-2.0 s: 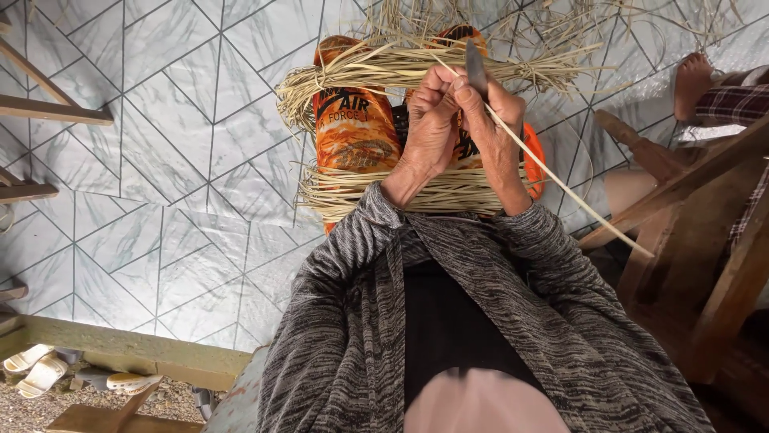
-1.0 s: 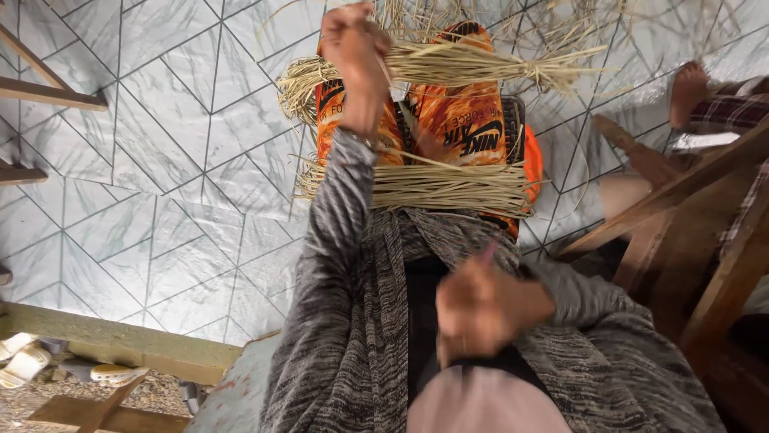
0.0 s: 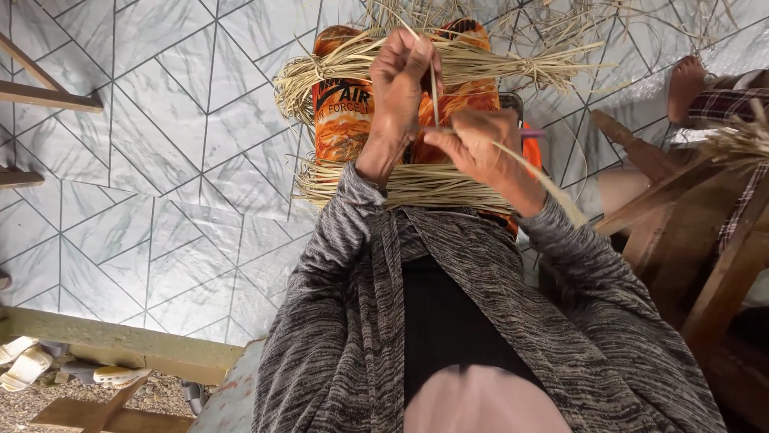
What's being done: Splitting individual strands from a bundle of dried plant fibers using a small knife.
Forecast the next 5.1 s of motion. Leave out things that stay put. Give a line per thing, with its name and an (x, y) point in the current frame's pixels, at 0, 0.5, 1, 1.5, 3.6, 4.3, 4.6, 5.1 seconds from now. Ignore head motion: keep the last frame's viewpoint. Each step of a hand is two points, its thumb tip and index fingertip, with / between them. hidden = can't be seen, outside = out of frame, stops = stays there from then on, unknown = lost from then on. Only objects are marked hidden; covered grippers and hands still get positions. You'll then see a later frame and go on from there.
small knife with purple handle: (475, 132) (481, 309) (460, 88) (439, 183) (632, 131) (496, 152) (492, 141) (527, 143)
single dried fiber strand: (436, 118) (331, 42) (495, 115) (408, 148) (496, 95) (481, 92) (504, 117) (485, 136)
left hand: (427, 43)/(427, 56) (309, 10)/(302, 15) (416, 55)/(412, 56) (395, 49)/(386, 50) (434, 131)/(438, 136) (448, 118)/(457, 126) (472, 139)/(473, 151) (425, 139)/(421, 147)
right hand: (428, 135)/(468, 148) (453, 316)/(479, 305) (439, 89)/(434, 72) (404, 194)/(427, 200) (633, 96)/(632, 103) (483, 140)/(495, 167) (483, 119)/(491, 149) (559, 112)/(540, 151)

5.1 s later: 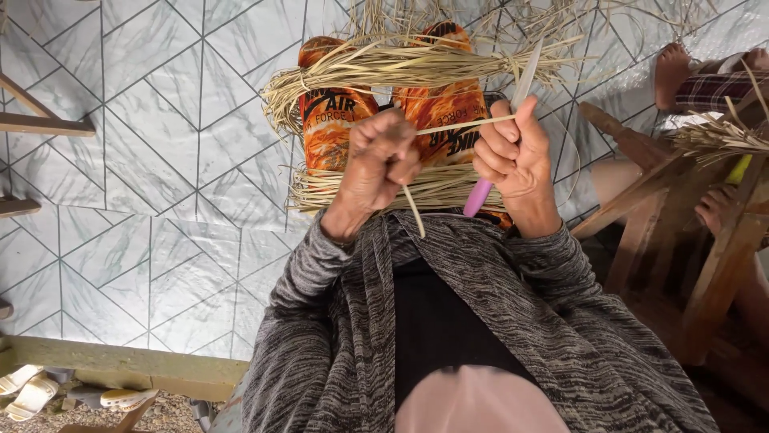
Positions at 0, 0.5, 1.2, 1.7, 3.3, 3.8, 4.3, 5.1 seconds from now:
small knife with purple handle: (506, 130) (529, 128) (481, 123) (506, 121) (645, 127) (690, 110) (605, 116) (469, 124)
single dried fiber strand: (463, 125) (386, 119) (468, 115) (463, 116) (707, 123) (631, 70) (568, 77) (458, 118)
left hand: (402, 133)/(399, 141) (217, 123)/(212, 141) (464, 116)/(457, 121) (406, 117)/(409, 122) (70, 66)/(55, 36) (365, 110)/(387, 111) (384, 84)/(392, 96) (439, 117)/(439, 132)
right hand: (535, 97)/(519, 136) (559, 98)/(543, 134) (494, 90)/(491, 127) (529, 90)/(514, 130) (688, 80)/(665, 94) outside/(761, 56) outside (466, 105)/(471, 144)

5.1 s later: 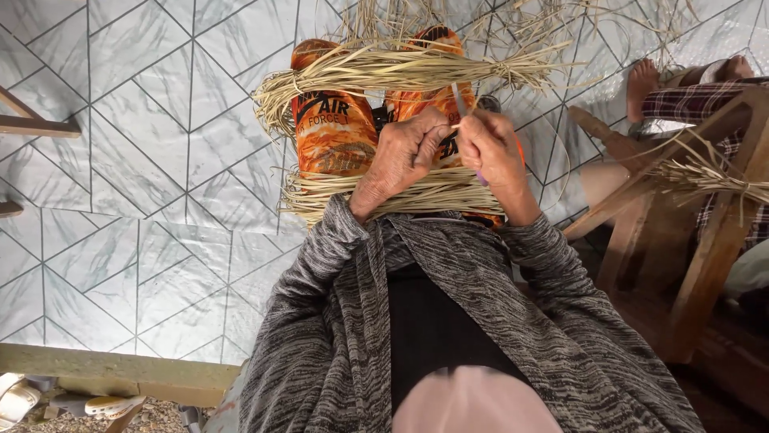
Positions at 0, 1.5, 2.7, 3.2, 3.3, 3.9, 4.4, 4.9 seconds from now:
small knife with purple handle: (469, 132) (480, 145) (478, 142) (456, 115) (449, 114) (475, 125) (506, 140) (478, 132)
single dried fiber strand: (459, 126) (422, 103) (440, 117) (435, 102) (428, 104) (433, 105) (399, 104) (448, 114)
left hand: (441, 125)/(441, 140) (475, 125)/(480, 118) (396, 94)/(405, 90) (427, 102)/(437, 95) (430, 112)/(437, 103) (384, 98)/(391, 105) (293, 103)/(283, 107) (453, 105)/(465, 104)
right hand: (466, 114)/(471, 151) (494, 111)/(483, 140) (488, 128)/(481, 161) (469, 118)/(485, 135) (468, 112)/(480, 132) (493, 101)/(481, 133) (534, 107)/(521, 137) (496, 106)/(486, 138)

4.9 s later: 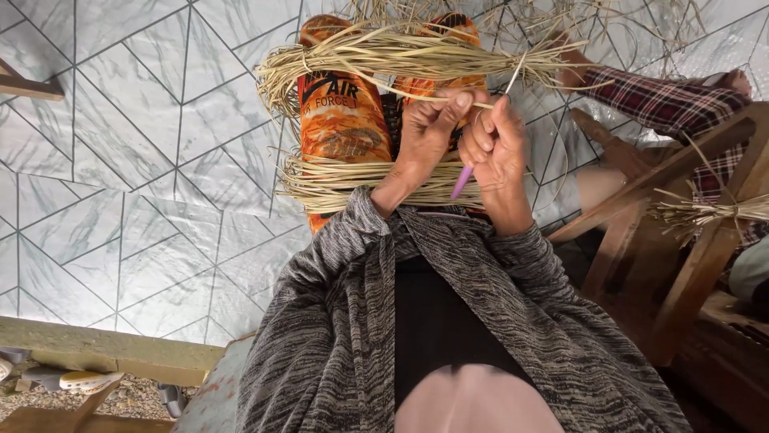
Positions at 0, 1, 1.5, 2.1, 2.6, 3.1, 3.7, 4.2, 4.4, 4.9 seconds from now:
small knife with purple handle: (490, 124) (503, 127) (488, 122) (523, 137) (500, 119) (492, 126) (520, 142) (489, 123) (487, 123) (515, 133)
single dried fiber strand: (463, 102) (451, 107) (458, 94) (413, 82) (460, 88) (448, 94) (436, 89) (464, 100) (458, 100) (437, 90)
left hand: (471, 93)/(482, 93) (383, 80)/(396, 60) (446, 88)/(459, 94) (285, 46)/(308, 62) (436, 77)/(447, 71) (416, 76)/(435, 73) (346, 50)/(363, 49) (457, 98)/(472, 95) (444, 87)/(462, 95) (331, 45)/(346, 63)
right hand: (511, 99)/(497, 131) (528, 101)/(511, 128) (513, 98)/(494, 128) (555, 105)/(534, 136) (523, 100)/(503, 122) (510, 109)/(495, 134) (546, 122)/(524, 147) (499, 109)/(491, 134) (505, 103)/(492, 136) (538, 110)/(521, 141)

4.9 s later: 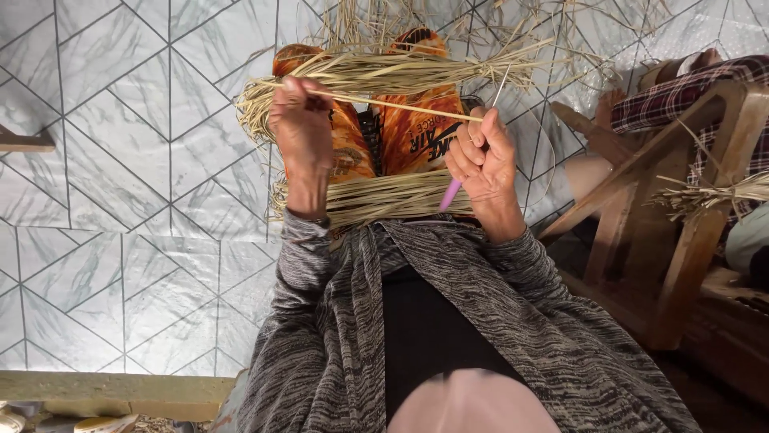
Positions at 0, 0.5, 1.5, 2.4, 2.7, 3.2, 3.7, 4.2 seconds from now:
small knife with purple handle: (477, 137) (587, 139) (460, 189) (520, 161) (608, 142) (461, 167) (538, 121) (686, 96)
single dried fiber strand: (396, 106) (205, 105) (411, 103) (395, 113) (201, 57) (447, 138) (484, 130) (398, 103)
left hand: (290, 78)/(307, 92) (149, 104)/(162, 107) (441, 135)/(454, 151) (249, 65)/(270, 82) (139, 42)/(149, 51) (427, 159)/(422, 162) (403, 148)/(415, 140) (366, 130)/(376, 131)
right hand: (495, 112)/(484, 144) (651, 111)/(615, 158) (464, 149)/(462, 182) (540, 130)/(530, 164) (658, 122)/(635, 147) (463, 153)/(447, 155) (572, 96)/(542, 103) (740, 75)/(711, 65)

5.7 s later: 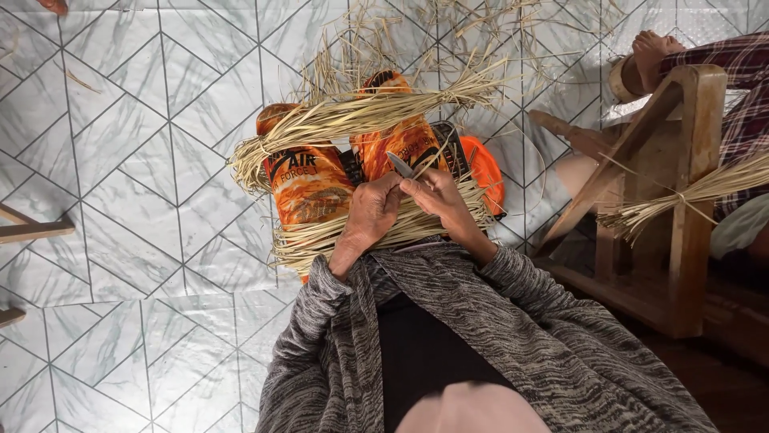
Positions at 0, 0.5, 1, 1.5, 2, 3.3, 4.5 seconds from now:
small knife with purple handle: (418, 184) (424, 197) (443, 187) (453, 179) (426, 178) (471, 172) (464, 151)
single dried fiber strand: (423, 165) (422, 173) (408, 185) (347, 178) (412, 166) (311, 170) (363, 137)
left hand: (402, 182)/(404, 198) (414, 185)/(405, 207) (362, 200)/(367, 209) (202, 205)/(182, 201) (403, 169)/(400, 154) (111, 183)/(104, 183) (264, 121)/(280, 128)
right hand: (407, 180)/(412, 197) (420, 180)/(433, 206) (457, 156)/(456, 190) (471, 149)/(465, 181) (436, 153)/(427, 180) (489, 141)/(480, 173) (472, 137)/(463, 171)

